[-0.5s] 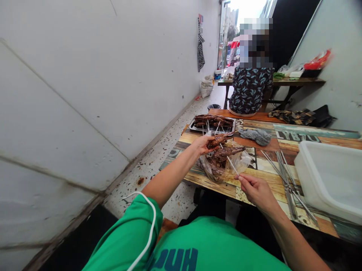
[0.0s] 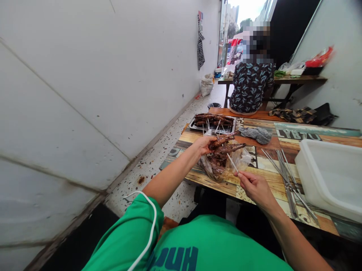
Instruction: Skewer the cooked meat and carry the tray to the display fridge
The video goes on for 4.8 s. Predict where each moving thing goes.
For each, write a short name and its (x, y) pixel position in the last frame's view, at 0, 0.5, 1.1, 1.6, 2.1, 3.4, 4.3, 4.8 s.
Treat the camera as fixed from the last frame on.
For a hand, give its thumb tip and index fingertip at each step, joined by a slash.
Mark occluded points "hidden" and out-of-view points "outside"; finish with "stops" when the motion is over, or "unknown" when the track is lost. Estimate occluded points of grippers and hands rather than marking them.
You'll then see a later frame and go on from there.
flat metal skewer: (233, 164) (236, 160) (236, 160) (237, 160) (236, 161) (239, 162) (243, 166) (242, 164)
brown cooked meat piece: (228, 149) (231, 144) (232, 145) (233, 144) (232, 145) (233, 147) (237, 152) (235, 150)
brown cooked meat piece: (221, 141) (224, 137) stops
left hand: (216, 140)/(220, 138) (218, 135)/(221, 135) (229, 142)/(227, 137) (231, 143)/(229, 140) (226, 135)/(227, 136) (226, 139)/(224, 136) (222, 137)/(220, 134) (223, 138)/(224, 134)
right hand: (236, 174)/(232, 176) (240, 170)/(235, 172) (240, 170)/(234, 171) (239, 169)/(233, 170) (240, 169)/(234, 169) (242, 172)/(237, 173) (250, 179)/(244, 181) (249, 176)/(243, 177)

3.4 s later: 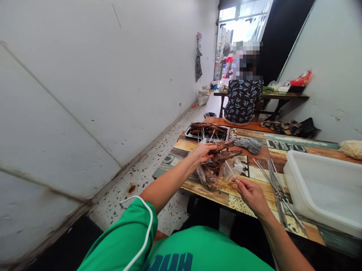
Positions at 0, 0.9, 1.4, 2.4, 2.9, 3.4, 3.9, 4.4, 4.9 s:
left hand: (220, 148)/(217, 145) (215, 146)/(214, 143) (217, 147)/(217, 143) (218, 140)/(218, 140) (219, 142)/(218, 141) (218, 144)/(217, 143) (218, 146)/(218, 145) (221, 148)/(220, 146) (222, 147)/(223, 146)
right hand: (234, 181)/(230, 182) (242, 187)/(236, 189) (240, 185)/(235, 185) (239, 185)/(234, 185) (240, 185)/(234, 185) (239, 184)/(233, 185) (235, 179)/(231, 181) (236, 175)/(231, 177) (236, 174)/(231, 176)

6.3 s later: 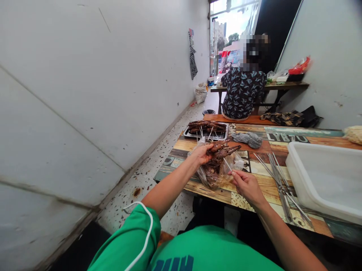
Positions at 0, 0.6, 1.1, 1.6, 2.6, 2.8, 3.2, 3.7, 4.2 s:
flat metal skewer: (228, 165) (232, 144) (221, 123) (211, 131) (209, 134) stops
brown cooked meat piece: (224, 153) (230, 132) (220, 120) (208, 128) (211, 128) stops
brown cooked meat piece: (218, 147) (223, 125) (217, 115) (205, 124) (210, 123) stops
flat metal skewer: hidden hidden hidden hidden hidden (276, 177) (274, 174) (256, 187) (251, 191)
left hand: (214, 143)/(216, 143) (219, 154)/(217, 150) (221, 157)/(219, 152) (222, 158)/(219, 152) (216, 160)/(218, 155) (213, 166)/(217, 163) (209, 171)/(214, 167) (205, 174)/(208, 170) (218, 164)/(217, 155)
right hand: (230, 173)/(227, 174) (236, 151)/(233, 152) (222, 124)/(222, 128) (209, 128)/(214, 129) (279, 184)/(276, 186) (280, 182)/(276, 183) (274, 174)/(273, 177) (256, 188)/(251, 187) (252, 192)/(248, 191)

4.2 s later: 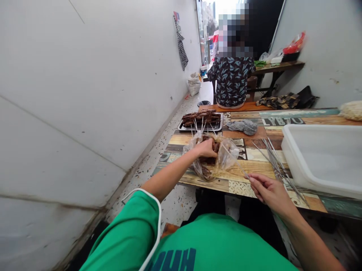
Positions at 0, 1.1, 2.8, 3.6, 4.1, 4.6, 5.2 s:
flat metal skewer: (248, 177) (241, 175) (232, 170) (236, 170) (238, 171) (239, 174) (237, 171)
brown cooked meat piece: (213, 151) (205, 140) (211, 135) (215, 133) (217, 134) (217, 134) (221, 139)
left hand: (215, 154)/(214, 146) (205, 146)/(204, 136) (203, 134)/(203, 132) (207, 132)/(206, 130) (208, 131)/(207, 130) (209, 133)/(207, 130) (215, 139)/(213, 137)
right hand: (248, 178)/(245, 178) (242, 179)/(237, 176) (232, 173)/(226, 171) (237, 174)/(231, 172) (236, 172)/(230, 170) (232, 169)/(227, 168) (226, 158)/(224, 159)

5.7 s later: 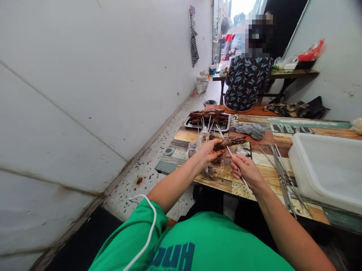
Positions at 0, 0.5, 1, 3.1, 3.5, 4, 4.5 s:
flat metal skewer: (234, 161) (251, 159) (254, 162) (241, 165) (242, 167) (247, 168) (240, 171)
brown cooked meat piece: (228, 142) (248, 143) (251, 146) (235, 151) (235, 151) (240, 152) (233, 154)
right hand: (230, 155)/(227, 156) (250, 160)/(246, 160) (252, 164)/(249, 165) (240, 166)/(232, 165) (240, 166)/(233, 166) (244, 168)/(238, 167) (239, 172)/(233, 173)

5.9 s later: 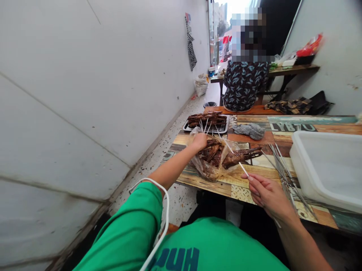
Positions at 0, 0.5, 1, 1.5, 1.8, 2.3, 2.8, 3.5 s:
flat metal skewer: (248, 175) (245, 175) (240, 175) (241, 176) (241, 176) (240, 175) (244, 176) (249, 174)
brown cooked meat piece: hidden hidden hidden hidden hidden hidden (218, 167) (215, 146)
left hand: (206, 142)/(208, 142) (212, 148)/(207, 145) unknown
right hand: (246, 177)/(239, 175) (244, 177)/(237, 175) (240, 177)/(233, 176) (240, 177)/(233, 176) (240, 177)/(233, 176) (239, 178)/(232, 176) (241, 177)/(236, 175) (247, 176)/(243, 175)

